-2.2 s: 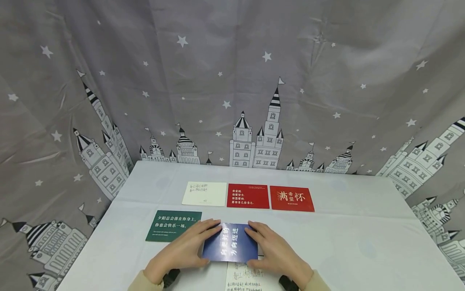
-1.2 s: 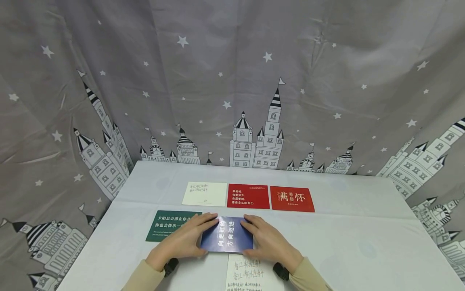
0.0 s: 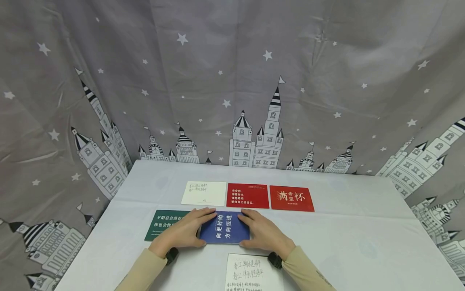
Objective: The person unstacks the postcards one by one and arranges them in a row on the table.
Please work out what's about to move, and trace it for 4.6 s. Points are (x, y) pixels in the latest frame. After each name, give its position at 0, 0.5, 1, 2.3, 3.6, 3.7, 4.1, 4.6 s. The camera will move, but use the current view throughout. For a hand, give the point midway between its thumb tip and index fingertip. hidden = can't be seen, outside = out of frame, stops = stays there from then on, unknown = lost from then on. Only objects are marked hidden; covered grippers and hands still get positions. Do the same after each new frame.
left hand: (203, 227) (203, 227) (203, 227) (219, 243) (230, 261) (231, 264) (237, 272) (237, 278)
right hand: (230, 229) (230, 228) (230, 229) (240, 231) (255, 248) (255, 251) (256, 260) (251, 279)

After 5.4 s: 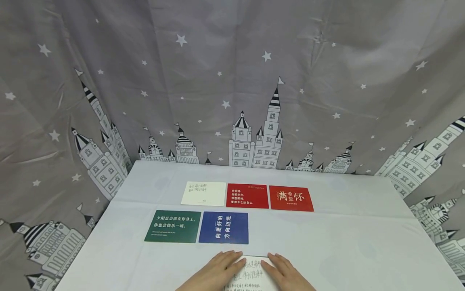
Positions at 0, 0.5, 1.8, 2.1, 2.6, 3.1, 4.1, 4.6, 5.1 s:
white handwritten postcard: (252, 277) (252, 277) (261, 261) (264, 258) (269, 250) (273, 244) (275, 236) (276, 233) (276, 230)
left hand: (238, 280) (237, 279) (239, 260) (240, 257) (246, 249) (249, 244) (254, 235) unknown
right hand: (251, 279) (251, 283) (264, 263) (267, 260) (273, 253) (275, 247) (279, 238) unknown

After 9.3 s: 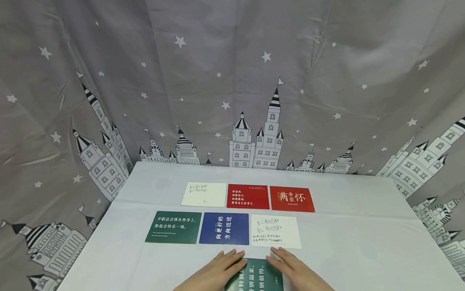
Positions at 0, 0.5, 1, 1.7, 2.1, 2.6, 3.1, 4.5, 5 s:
green postcard with three text lines: (254, 279) (254, 279) (254, 279) (254, 280) (254, 279) (257, 276) (262, 272) (278, 258) (282, 253)
left hand: (238, 280) (238, 281) (238, 283) (241, 285) (241, 283) (243, 279) (245, 274) (255, 257) (260, 252)
right hand: (258, 279) (253, 286) (252, 286) (253, 285) (252, 283) (255, 280) (260, 277) (276, 260) (282, 255)

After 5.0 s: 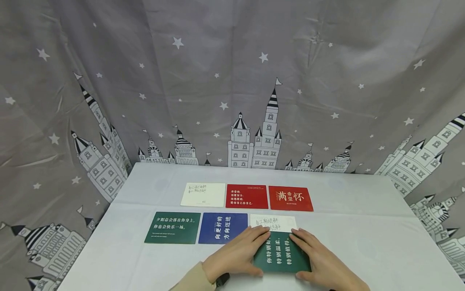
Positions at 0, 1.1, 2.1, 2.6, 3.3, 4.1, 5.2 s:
green postcard with three text lines: (281, 252) (297, 245) (308, 240) (313, 238) (319, 236) (325, 233) (327, 233)
left hand: (259, 252) (275, 244) (287, 239) unknown
right hand: (281, 254) (298, 246) (308, 242) (313, 240) (318, 238) (324, 235) (326, 236)

